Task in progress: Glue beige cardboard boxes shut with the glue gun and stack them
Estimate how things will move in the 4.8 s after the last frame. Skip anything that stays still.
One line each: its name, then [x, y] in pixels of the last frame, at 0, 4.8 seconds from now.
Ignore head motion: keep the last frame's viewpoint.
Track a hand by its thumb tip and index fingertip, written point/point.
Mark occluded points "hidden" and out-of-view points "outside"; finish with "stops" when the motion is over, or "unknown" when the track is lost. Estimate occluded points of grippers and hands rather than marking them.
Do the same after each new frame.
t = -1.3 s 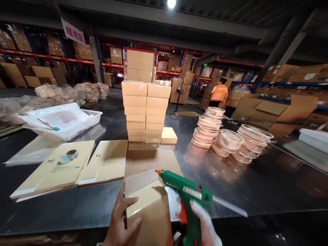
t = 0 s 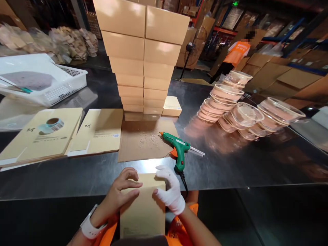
green hot glue gun: [178, 147] [190, 154]
beige cardboard box: [143, 205] [143, 174]
left hand: [138, 189]/[142, 186] [128, 176]/[125, 163]
right hand: [153, 190]/[153, 179] [180, 160]/[194, 148]

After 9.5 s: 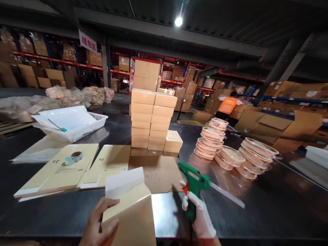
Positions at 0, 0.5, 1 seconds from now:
green hot glue gun: [195, 181] [189, 191] [183, 201]
beige cardboard box: [131, 213] [141, 213] [144, 217]
left hand: [119, 217]/[118, 205] [133, 220]/[135, 209] [132, 217]/[132, 206]

